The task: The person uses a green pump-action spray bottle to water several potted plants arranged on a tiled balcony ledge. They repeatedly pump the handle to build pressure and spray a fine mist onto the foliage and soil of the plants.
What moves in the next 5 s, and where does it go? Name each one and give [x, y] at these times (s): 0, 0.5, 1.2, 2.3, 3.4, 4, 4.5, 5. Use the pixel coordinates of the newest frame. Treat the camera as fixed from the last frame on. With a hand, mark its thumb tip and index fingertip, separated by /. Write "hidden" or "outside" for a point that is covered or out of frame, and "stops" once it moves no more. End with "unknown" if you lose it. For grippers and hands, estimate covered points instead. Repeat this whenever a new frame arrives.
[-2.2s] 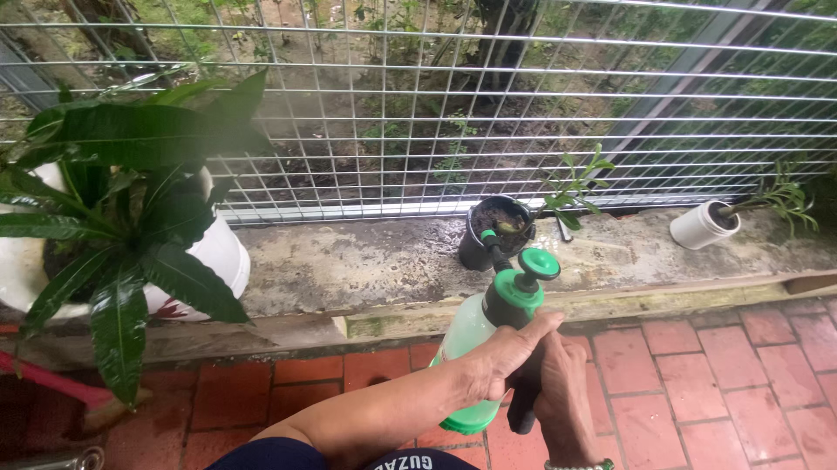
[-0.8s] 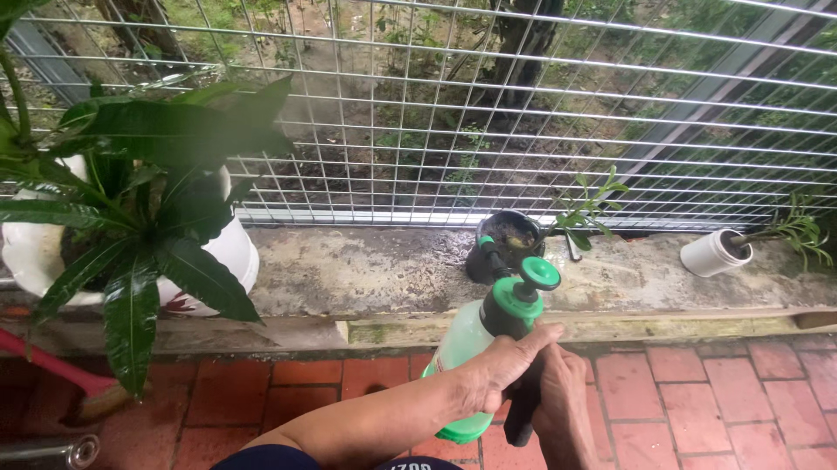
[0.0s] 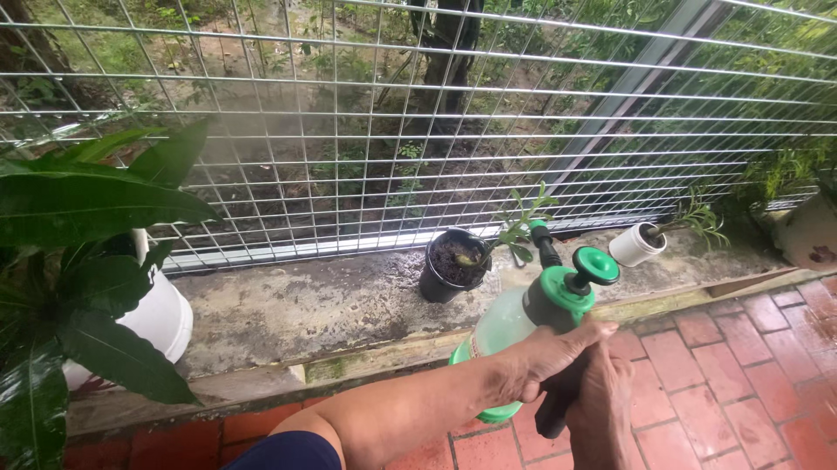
green pump spray bottle: [530, 326] [473, 358] [474, 348] [455, 359] [528, 318] [449, 358] [506, 335] [523, 326]
left hand: [610, 326]/[589, 349] [537, 344]/[527, 372] [537, 335]/[537, 368] [517, 343]/[516, 380] [606, 313]/[590, 343] [505, 339]/[508, 377] [572, 331]/[562, 365] [601, 320]/[574, 349]
right hand: [601, 326]/[574, 352] [529, 346]/[509, 373] [530, 337]/[507, 358] [509, 347]/[489, 376] [592, 313]/[568, 342] [496, 343]/[480, 373] [561, 330]/[538, 353] [587, 328]/[562, 347]

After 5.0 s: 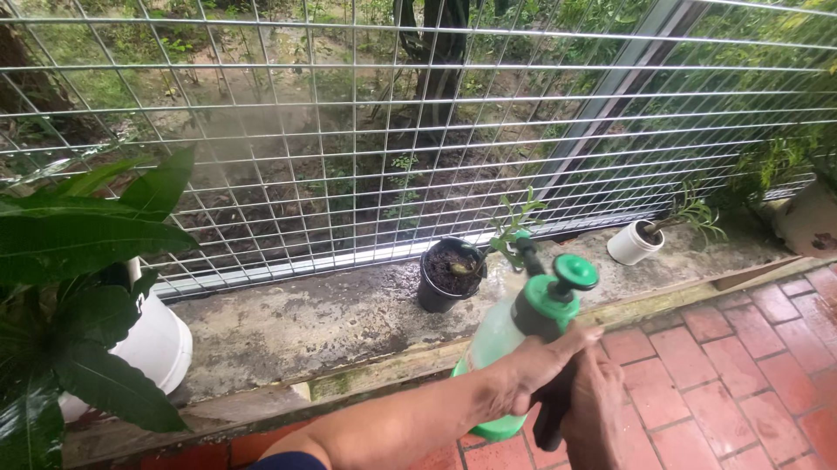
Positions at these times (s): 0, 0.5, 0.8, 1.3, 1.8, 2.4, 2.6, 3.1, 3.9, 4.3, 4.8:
green pump spray bottle: [521, 337] [453, 355] [477, 351] [565, 335] [702, 292] [753, 267] [767, 264] [785, 265] [766, 279] [801, 274] [770, 277]
left hand: [597, 329]/[573, 358] [494, 352]/[502, 363] [519, 362]/[514, 349] [607, 364]/[607, 341] [778, 283]/[738, 317] [832, 251]/[813, 293] outside/[828, 289] outside [826, 263]/[825, 290] outside [829, 263]/[825, 290]
right hand: [586, 336]/[562, 357] [504, 362]/[487, 368] [524, 372]/[511, 369] [614, 347]/[599, 350] [772, 300]/[738, 312] [825, 261]/[795, 271] [833, 258]/[800, 271] outside/[822, 271] [815, 265]/[796, 286] outside [817, 266]/[795, 284]

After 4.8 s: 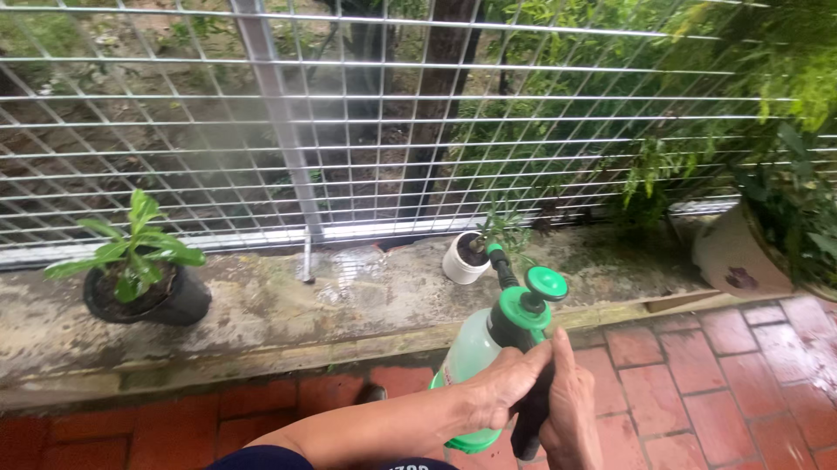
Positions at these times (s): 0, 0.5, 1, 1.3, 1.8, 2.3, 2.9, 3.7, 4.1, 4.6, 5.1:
green pump spray bottle: [497, 346] [493, 358] [555, 353] [513, 352] [483, 356] [551, 351] [484, 352] [531, 348] [517, 349] [471, 358] [534, 353]
left hand: [555, 341]/[559, 376] [551, 347]/[557, 383] [620, 358]/[617, 394] [575, 345]/[581, 381] [539, 348]/[545, 378] [622, 355]/[620, 382] [535, 342]/[543, 371] [592, 348]/[592, 383] [575, 343]/[576, 377] [523, 346]/[530, 376] [595, 348]/[592, 385]
right hand: [563, 338]/[536, 359] [560, 341]/[533, 364] [627, 351]/[593, 371] [582, 339]/[555, 367] [546, 338]/[521, 364] [629, 347]/[596, 360] [543, 335]/[518, 357] [605, 343]/[571, 356] [587, 340]/[557, 356] [529, 338]/[505, 359] [604, 347]/[569, 364]

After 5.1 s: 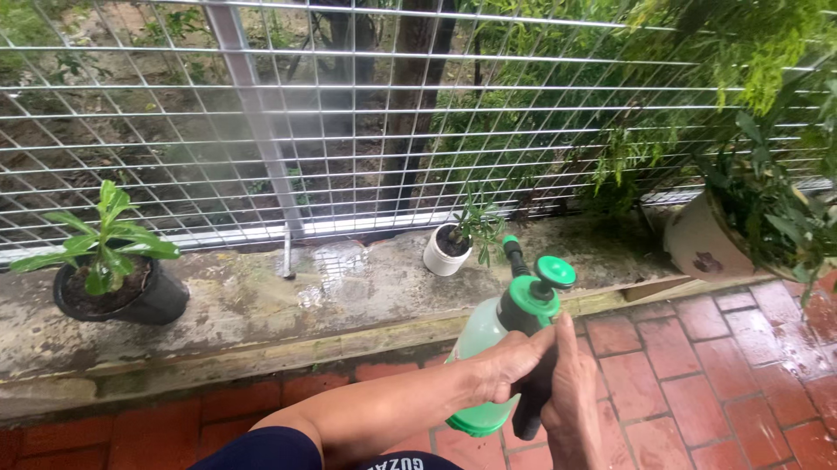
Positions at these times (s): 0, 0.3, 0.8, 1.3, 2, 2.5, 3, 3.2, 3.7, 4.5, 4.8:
green pump spray bottle: [504, 334] [508, 329] [440, 327] [465, 329] [494, 322] [435, 329] [497, 319] [513, 318] [454, 336] [502, 328] [507, 315]
left hand: [559, 324]/[559, 361] [565, 322]/[567, 357] [486, 317]/[495, 350] [515, 318]/[518, 354] [552, 314]/[554, 348] [486, 309]/[496, 336] [548, 302]/[551, 347] [572, 303]/[574, 349] [505, 320]/[514, 351] [558, 315]/[556, 353] [565, 307]/[565, 344]
right hand: [568, 324]/[538, 342] [572, 319]/[544, 336] [493, 315]/[474, 342] [519, 316]/[495, 338] [556, 313]/[525, 335] [489, 308]/[471, 330] [556, 306]/[528, 324] [578, 308]/[548, 325] [508, 319]/[488, 341] [567, 317]/[537, 334] [573, 308]/[542, 327]

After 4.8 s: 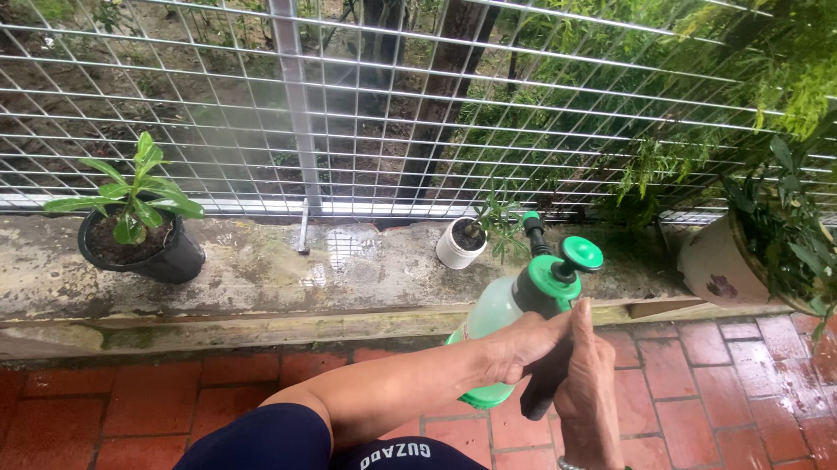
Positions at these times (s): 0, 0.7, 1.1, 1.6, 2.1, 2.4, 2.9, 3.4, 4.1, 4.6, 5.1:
green pump spray bottle: [521, 311] [453, 317] [498, 314] [518, 303] [448, 310] [465, 309] [527, 294] [473, 306] [487, 309] [500, 303] [453, 301]
left hand: [583, 307]/[575, 346] [509, 302]/[501, 342] [567, 305]/[555, 337] [587, 293]/[577, 330] [501, 294]/[506, 330] [522, 297]/[524, 330] [595, 293]/[585, 328] [520, 275]/[531, 318] [503, 298]/[485, 312] [581, 267]/[558, 216] [539, 244]/[519, 208]
right hand: [589, 311]/[554, 326] [521, 302]/[489, 327] [577, 308]/[542, 322] [596, 300]/[560, 312] [509, 296]/[483, 316] [531, 297]/[502, 317] [609, 296]/[572, 307] [540, 294]/[513, 317] [535, 298]/[520, 315] [554, 300]/[536, 314] [498, 297]/[482, 316]

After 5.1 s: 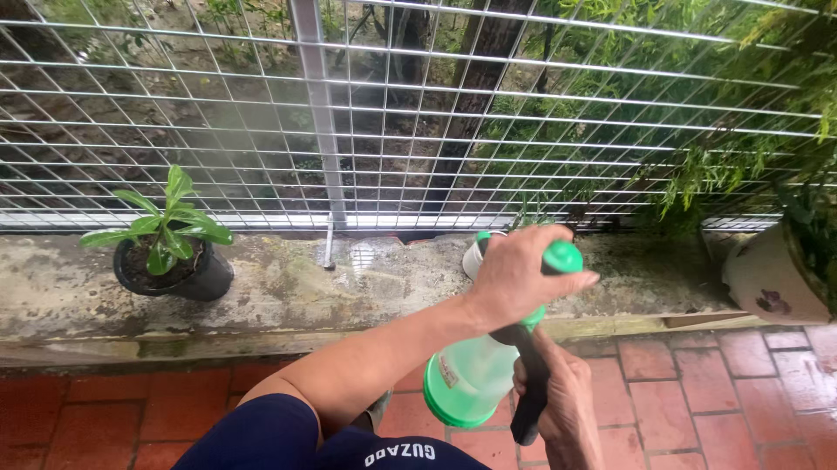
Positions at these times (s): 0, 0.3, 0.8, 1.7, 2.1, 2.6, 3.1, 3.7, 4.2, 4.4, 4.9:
green pump spray bottle: [494, 337] [500, 353] [554, 366] [553, 355] [566, 356] [532, 368] [524, 379] [604, 355] [549, 358] [525, 359] [524, 352]
left hand: [594, 284]/[568, 240] [655, 248]/[627, 214] [643, 319]/[623, 284] [633, 362]/[623, 390] [653, 368]/[633, 402] [615, 376]/[601, 400] [606, 382]/[596, 404] [705, 379]/[675, 407] [635, 361]/[614, 388] [605, 357]/[587, 380] [605, 350]/[586, 382]
right hand: [542, 331]/[524, 349] [550, 344]/[535, 370] [597, 350]/[576, 366] [623, 350]/[605, 372] [641, 357]/[617, 376] [603, 364]/[582, 387] [593, 367]/[571, 389] [688, 363]/[659, 380] [621, 350]/[598, 372] [590, 345]/[571, 369] [590, 342]/[568, 364]

